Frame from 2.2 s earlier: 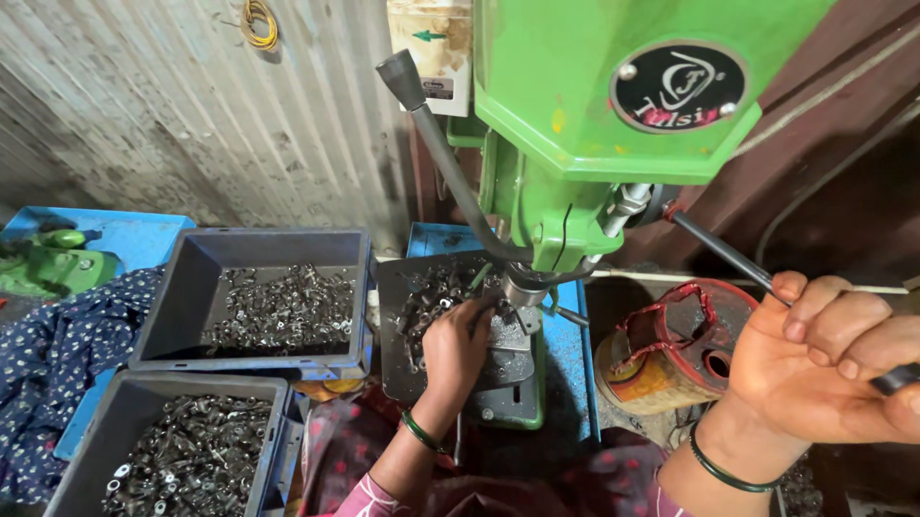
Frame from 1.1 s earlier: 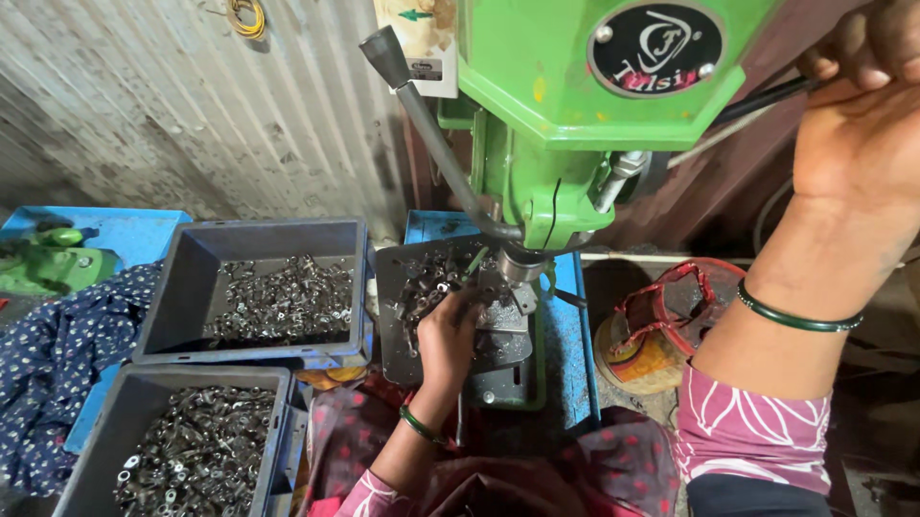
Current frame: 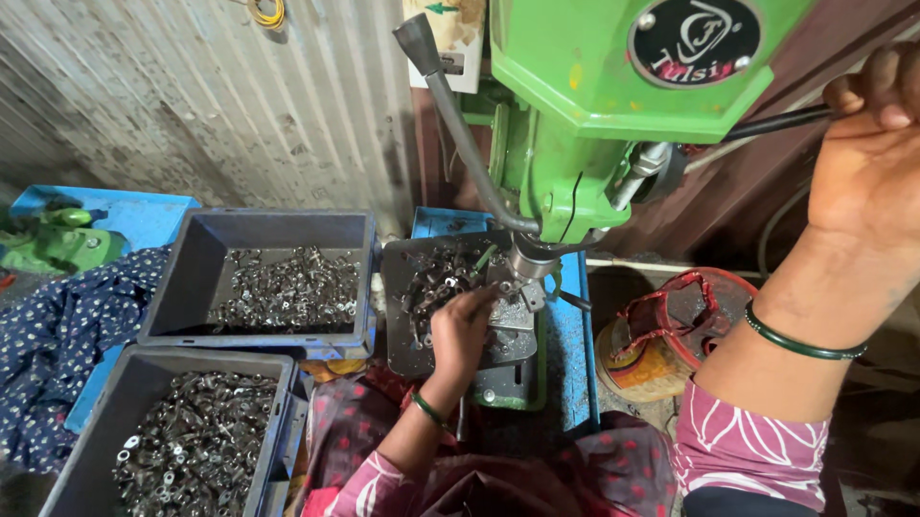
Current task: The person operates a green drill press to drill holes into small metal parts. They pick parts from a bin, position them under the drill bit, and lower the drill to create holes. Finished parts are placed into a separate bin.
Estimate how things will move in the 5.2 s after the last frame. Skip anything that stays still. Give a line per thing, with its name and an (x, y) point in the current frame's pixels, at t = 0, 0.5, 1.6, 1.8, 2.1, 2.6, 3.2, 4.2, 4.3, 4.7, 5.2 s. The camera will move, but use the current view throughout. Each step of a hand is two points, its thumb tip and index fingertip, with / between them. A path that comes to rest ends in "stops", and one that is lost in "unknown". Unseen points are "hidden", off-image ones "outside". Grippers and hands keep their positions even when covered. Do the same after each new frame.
black drill press feed lever: (812, 115) (803, 214) (787, 260) (790, 227) (841, 98) (783, 261) hidden hidden hidden hidden hidden
left hand: (490, 305)/(493, 288) (498, 334)/(484, 292) (491, 325)/(492, 286) (477, 327)/(475, 297) (490, 339)/(496, 307) (486, 332)/(485, 301) (484, 304)/(478, 285) (445, 310)/(431, 301) (467, 310)/(455, 300) (495, 310)/(483, 299) (501, 298)/(490, 281)
right hand: outside/(903, 122) outside/(897, 293) outside/(855, 345) outside/(888, 292) outside outside/(847, 348) unknown

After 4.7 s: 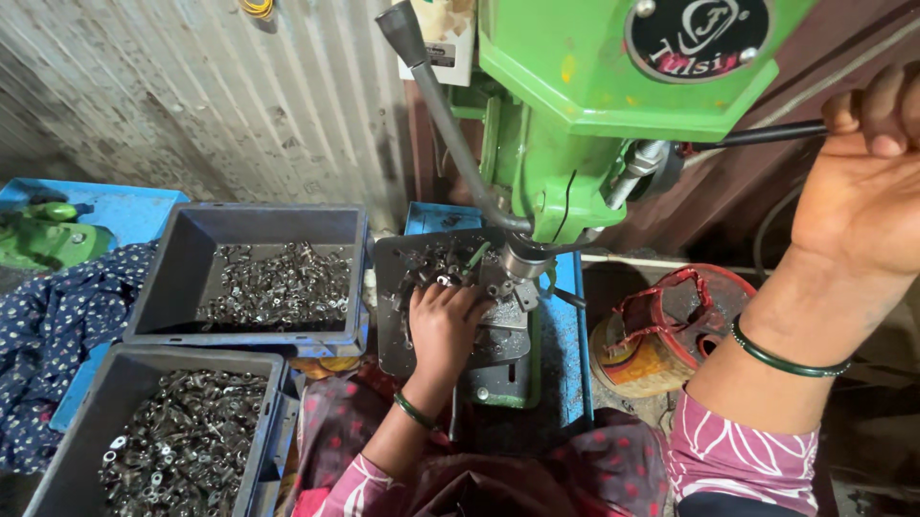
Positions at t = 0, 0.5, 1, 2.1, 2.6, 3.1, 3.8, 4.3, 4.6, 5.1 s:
black drill press feed lever: hidden hidden (761, 255) (809, 83) (811, 83) (810, 97) (763, 252) (805, 123) (808, 104) (809, 103)
small dark metal part: hidden hidden hidden (475, 278) (491, 282) (497, 282) (498, 281) hidden hidden hidden
left hand: (490, 302)/(478, 291) (495, 290)/(485, 273) (478, 287)/(453, 253) (473, 282)/(468, 272) (486, 291)/(483, 281) (491, 292)/(491, 278) (483, 293)/(486, 280) (458, 283)/(464, 276) (381, 262)/(366, 233) (462, 279)/(472, 258)

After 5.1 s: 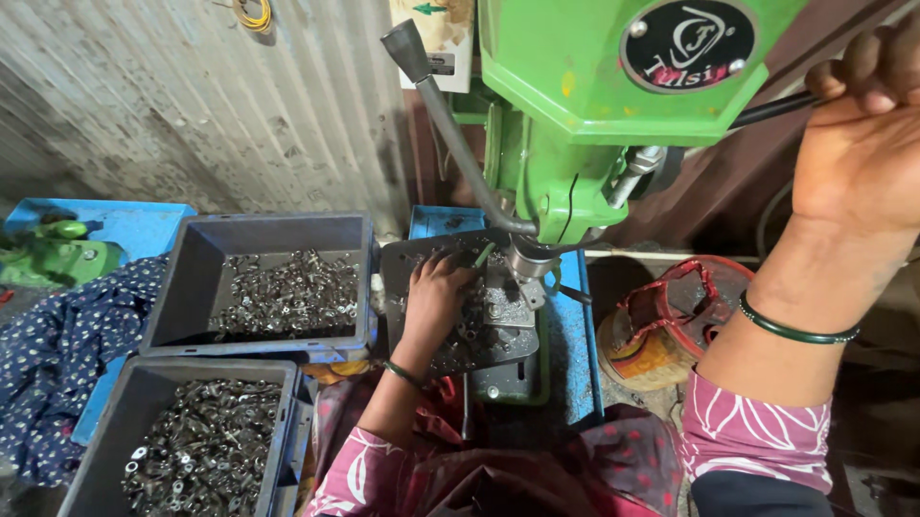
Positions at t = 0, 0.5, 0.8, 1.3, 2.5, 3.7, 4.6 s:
black drill press feed lever: (802, 101) (799, 106) (796, 110) (763, 243) (796, 94) (757, 240) (778, 126)
left hand: (470, 284)/(479, 263) (492, 305)/(483, 285) (506, 299)/(495, 284) (502, 294)/(491, 278) (483, 295)/(477, 283) (506, 319)/(486, 269) (393, 280)/(363, 252)
right hand: outside/(899, 106) outside/(896, 116) outside/(898, 126) outside/(837, 330) outside/(907, 95) outside/(819, 319) outside/(860, 140)

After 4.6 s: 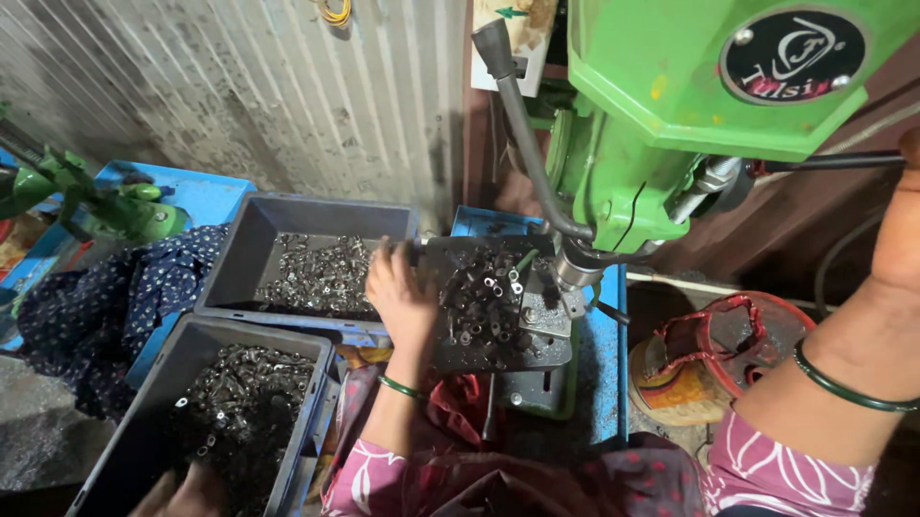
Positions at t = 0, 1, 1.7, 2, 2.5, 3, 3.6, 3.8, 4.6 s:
black drill press feed lever: (855, 161) (863, 171) (863, 176) (862, 176) (843, 223) (826, 287) (885, 119) (880, 130) (884, 176)
small dark metal part: hidden hidden (515, 288) (531, 298) hidden hidden hidden hidden hidden
left hand: (432, 272)/(407, 242) (488, 275)/(484, 248) (525, 295)/(518, 282) (520, 312)/(518, 297) (528, 313)/(531, 282) (522, 316)/(529, 281) (527, 285)/(521, 296) (508, 295)/(506, 290) (528, 304)/(531, 287)
right hand: outside outside outside outside outside outside/(892, 380) outside outside outside

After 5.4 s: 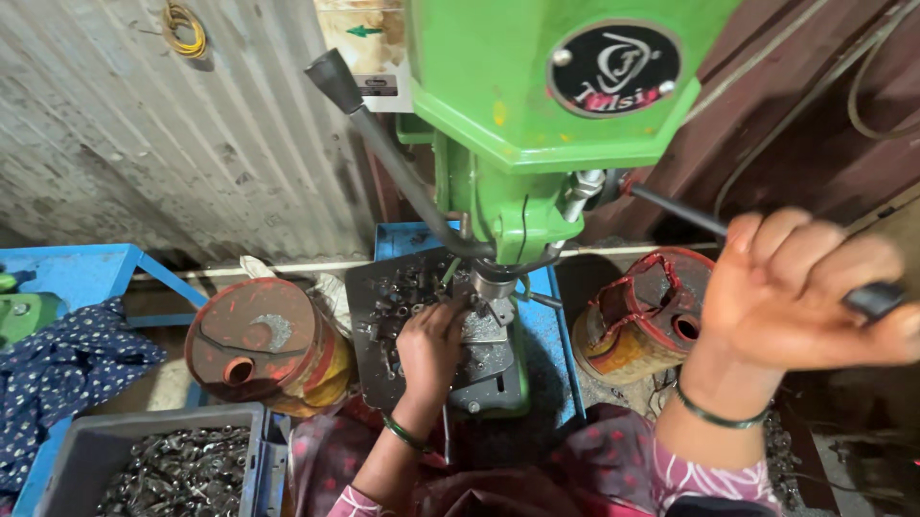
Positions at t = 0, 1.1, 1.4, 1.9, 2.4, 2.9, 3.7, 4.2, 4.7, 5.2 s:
black drill press feed lever: (722, 230) (746, 104) (746, 105) (744, 106) (743, 109) (738, 112) (737, 113) (720, 244) (727, 203) (737, 98)
small dark metal part: hidden hidden hidden hidden (436, 311) (443, 311) (465, 306) hidden hidden hidden
small dark metal part: hidden hidden hidden hidden hidden hidden hidden (429, 309) (421, 299) (451, 309)
left hand: (463, 313)/(460, 301) (323, 328)/(328, 323) (413, 343)/(402, 333) (403, 355)/(388, 339) (440, 316)/(430, 311) (457, 313)/(451, 315) (465, 311)/(460, 311) (444, 309)/(431, 300) (427, 303)/(432, 298) (452, 313)/(447, 305)
right hand: outside/(811, 295) (839, 57)/(789, 109) (837, 68)/(785, 117) (854, 71)/(789, 121) (892, 73)/(811, 119) (912, 79)/(817, 118) outside/(825, 119) (891, 350)/(797, 317) outside/(821, 258) outside/(838, 95)

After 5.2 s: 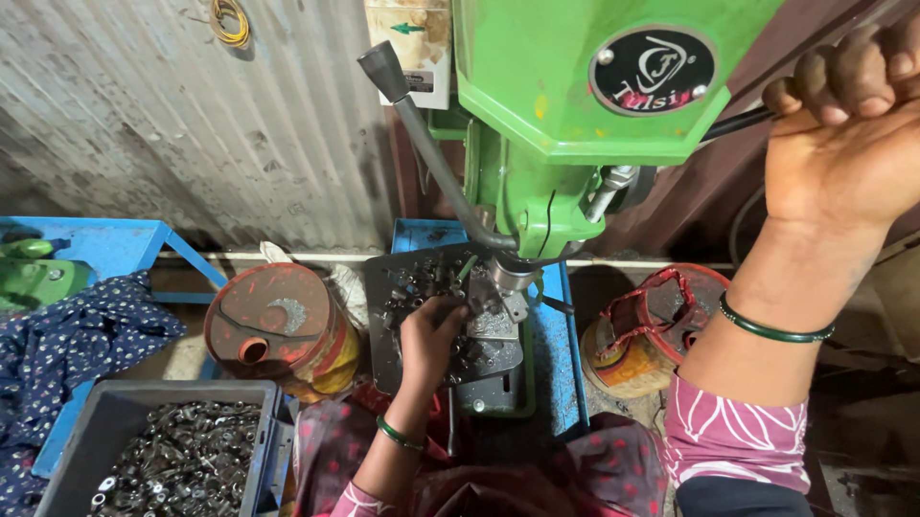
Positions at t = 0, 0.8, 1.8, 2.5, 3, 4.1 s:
black drill press feed lever: (765, 113) (752, 181) (769, 126) stops
small dark metal part: (464, 304) (486, 297) (471, 299) hidden hidden hidden
left hand: (465, 308)/(461, 301) (475, 309)/(475, 300) (472, 301)/(466, 291) (373, 283)/(365, 280) (411, 270)/(401, 254) (489, 304)/(480, 294)
right hand: outside/(867, 117) outside/(852, 227) outside/(860, 139) (903, 102)/(824, 138) (902, 95)/(828, 133) outside/(860, 134)

